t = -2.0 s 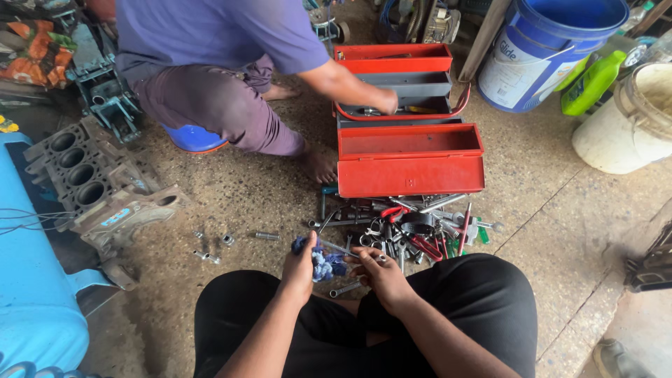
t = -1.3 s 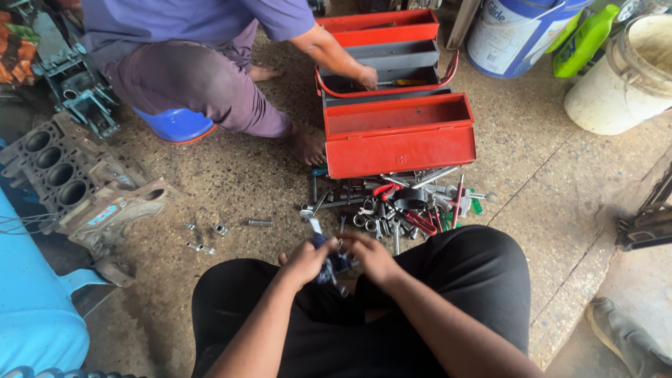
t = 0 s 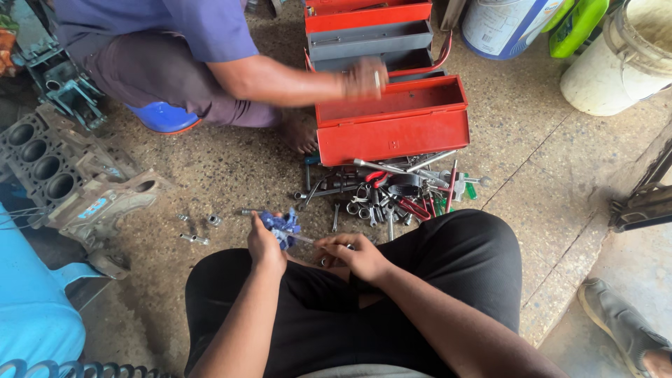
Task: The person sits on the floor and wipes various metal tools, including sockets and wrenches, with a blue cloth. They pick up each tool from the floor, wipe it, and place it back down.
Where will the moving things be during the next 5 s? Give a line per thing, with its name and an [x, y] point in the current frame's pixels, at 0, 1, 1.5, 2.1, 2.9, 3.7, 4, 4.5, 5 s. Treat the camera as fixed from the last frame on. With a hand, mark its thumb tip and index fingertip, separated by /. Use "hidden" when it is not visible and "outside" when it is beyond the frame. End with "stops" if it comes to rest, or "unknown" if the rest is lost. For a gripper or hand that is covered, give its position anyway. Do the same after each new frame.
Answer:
blue cloth: [280, 227] [311, 226] [283, 216] [304, 228] [299, 218] [266, 193] [339, 243] [349, 245] [340, 240]
offset ring wrench: [289, 233] [320, 236] [307, 231] [318, 242] [267, 193] [239, 187] [247, 186] stops
left hand: [252, 214]/[271, 213] [293, 208]/[311, 209] [272, 202]/[279, 207] [299, 210]/[301, 217] [282, 202]/[285, 206] [266, 189]/[266, 194] [317, 192]/[317, 200] [330, 195]/[321, 193] [322, 219]/[322, 217]
right hand: [331, 248]/[319, 246] [332, 249]/[336, 266] [328, 255]/[332, 270] [330, 257]/[333, 266] [339, 230]/[343, 220] [334, 226]/[333, 230] [339, 229]/[340, 232] [347, 237]/[347, 235] [345, 221]/[341, 222]

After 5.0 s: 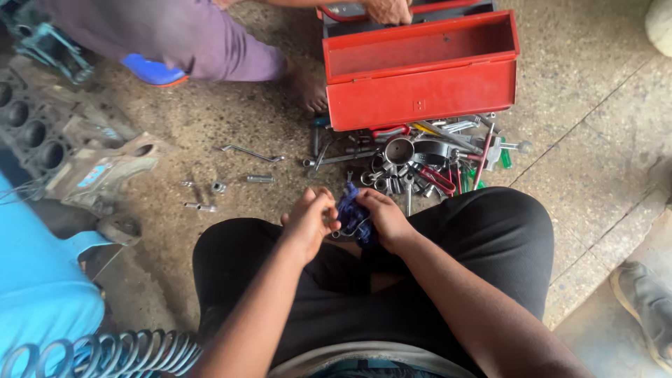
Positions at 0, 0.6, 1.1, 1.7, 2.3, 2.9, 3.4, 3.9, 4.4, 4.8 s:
blue cloth: [353, 215] [348, 229] [360, 236] [364, 234] [359, 240] [348, 240] [356, 246] stops
small metal socket: [324, 195] [327, 200] [329, 203] [342, 201] [338, 209] [322, 204] [331, 217] hidden hidden hidden
left hand: [333, 194]/[333, 191] [339, 205]/[343, 208] [326, 204]/[337, 197] [333, 200]/[337, 202] [339, 215]/[340, 203] [318, 200]/[326, 200] [331, 211]/[335, 220] [326, 204]/[332, 214] [329, 212]/[335, 219] [332, 215]/[332, 219]
right hand: [359, 195]/[354, 196] [353, 241]/[346, 227] [355, 199]/[352, 198] [353, 201]/[349, 197] [348, 208]/[350, 206] [335, 230]/[333, 204] [338, 222]/[343, 221] [339, 217]/[338, 213] [338, 220]/[340, 214] [338, 218]/[346, 216]

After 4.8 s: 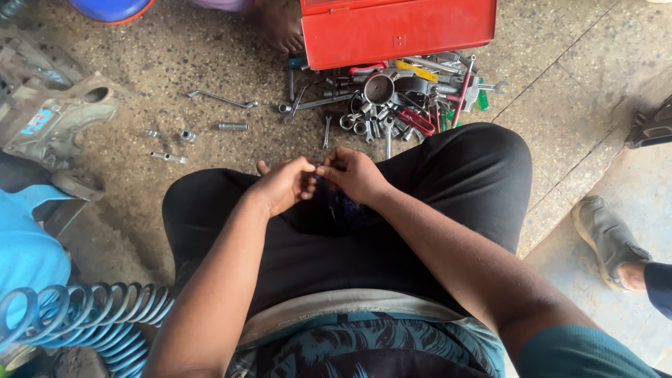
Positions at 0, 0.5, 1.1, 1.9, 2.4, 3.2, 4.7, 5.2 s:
small metal socket: hidden [313, 166] [316, 164] [320, 160] [320, 165] [325, 177] [335, 177] [322, 171]
thin metal rod: hidden hidden hidden hidden [338, 167] [341, 181] [351, 177] [367, 163]
left hand: [313, 169]/[313, 173] [317, 173]/[313, 174] [316, 169]/[313, 179] [327, 167]/[326, 167] [330, 172]/[331, 169] [335, 184]/[337, 178] [338, 180]/[333, 174] [322, 157]/[328, 166]
right hand: [320, 171]/[328, 169] [326, 176]/[315, 162] [406, 122]/[420, 121] [376, 147]/[375, 144] [356, 177]/[349, 166] [354, 188]/[350, 183] [357, 173]/[350, 189] [343, 180]/[344, 164]

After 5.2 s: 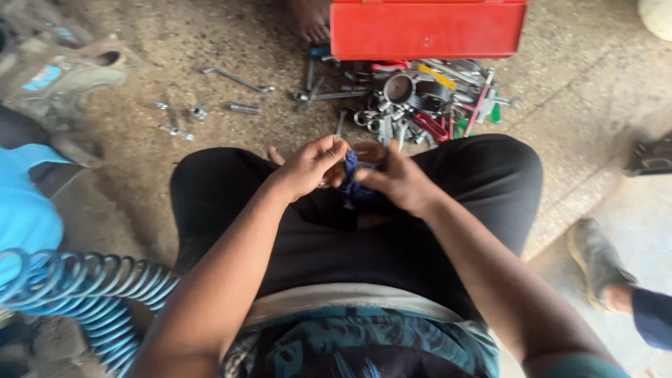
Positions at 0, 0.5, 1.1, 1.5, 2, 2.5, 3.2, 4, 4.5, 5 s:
blue cloth: [357, 184] [365, 179] [362, 166] [378, 170] [357, 178] [350, 174] stops
small metal socket: [340, 161] [328, 154] [292, 132] [301, 123] hidden hidden hidden [211, 128] stops
thin metal rod: [388, 157] [406, 144] [411, 123] [441, 116] [389, 145] [373, 150] [339, 195] [339, 206] stops
long chrome socket: [245, 108] [245, 108] [245, 108] [245, 108] [245, 108] [245, 108] [205, 102] [158, 96] [174, 96] [180, 92]
left hand: [344, 146]/[348, 156] [325, 135]/[326, 145] [297, 111]/[298, 130] [295, 110]/[311, 117] [268, 112]/[262, 103] [215, 133]/[213, 131] [252, 118]/[254, 118] [175, 102]/[162, 99] [188, 106]/[169, 89] [358, 136]/[355, 113]
right hand: [362, 171]/[364, 155] [378, 160]/[399, 154] [381, 155]/[402, 148] [403, 138]/[417, 136] [373, 176]/[385, 170] [360, 182]/[369, 174] [345, 223]/[357, 215] [342, 217]/[358, 224] [343, 213]/[356, 220] [344, 211]/[351, 220]

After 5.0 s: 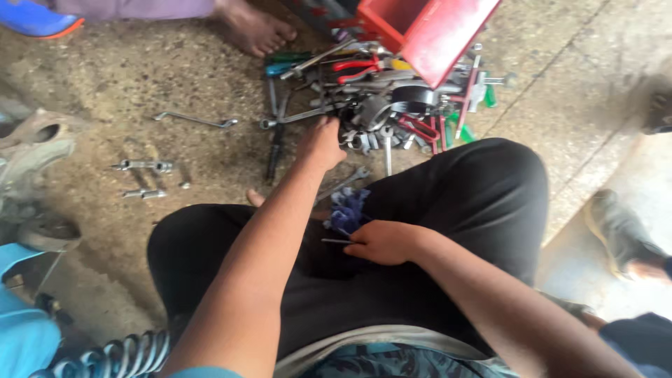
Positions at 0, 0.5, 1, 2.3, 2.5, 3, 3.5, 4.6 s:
blue cloth: [346, 210] [346, 210] [364, 250] [338, 231] [353, 213] [349, 211] [359, 222] [354, 260]
thin metal rod: [338, 242] [334, 245] [437, 113] [380, 194] [386, 186] [392, 184] [392, 181] [409, 206]
chrome socket: hidden hidden hidden hidden hidden hidden [302, 111] [321, 206]
left hand: [343, 152]/[335, 127] [334, 176]/[326, 170] [354, 265]/[366, 231] [311, 109]/[310, 92] [313, 115]/[309, 95] [314, 121]/[308, 101] [305, 115]/[298, 102] [333, 208]/[335, 189]
right hand: [345, 252]/[354, 254] [344, 255]/[355, 256] [428, 126]/[428, 106] [353, 235]/[355, 223] [357, 220]/[363, 212] [363, 216]/[361, 208] [359, 218]/[356, 214] [368, 224]/[363, 213]

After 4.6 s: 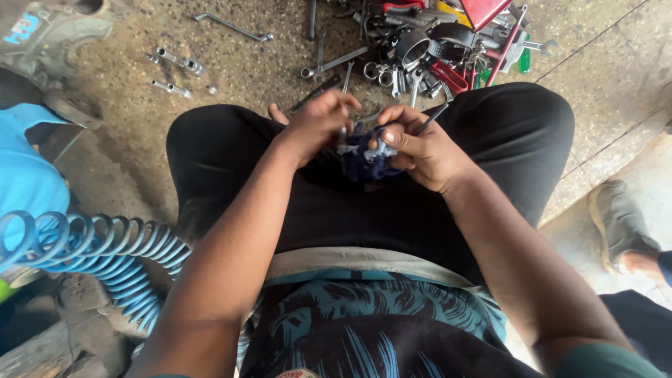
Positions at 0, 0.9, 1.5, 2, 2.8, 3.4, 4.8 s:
blue cloth: [366, 158] [365, 147] [366, 139] [369, 141] [371, 154] [368, 145] [361, 169]
thin metal rod: [432, 118] [399, 94] [390, 107] [397, 105] [371, 129] hidden hidden
chrome socket: [342, 118] [355, 136] [350, 131] [352, 130] [353, 124] [343, 121] hidden
left hand: [354, 119]/[359, 105] [369, 155]/[368, 130] [360, 148]/[360, 114] [358, 143]/[350, 115] [360, 137]/[361, 115] [352, 128]/[348, 113] [361, 162]/[362, 142]
right hand: [387, 128]/[384, 120] [376, 105]/[372, 103] [364, 130]/[361, 110] [369, 122]/[372, 113] [371, 121]/[376, 138] [388, 109]/[379, 117] [364, 157]/[359, 144]

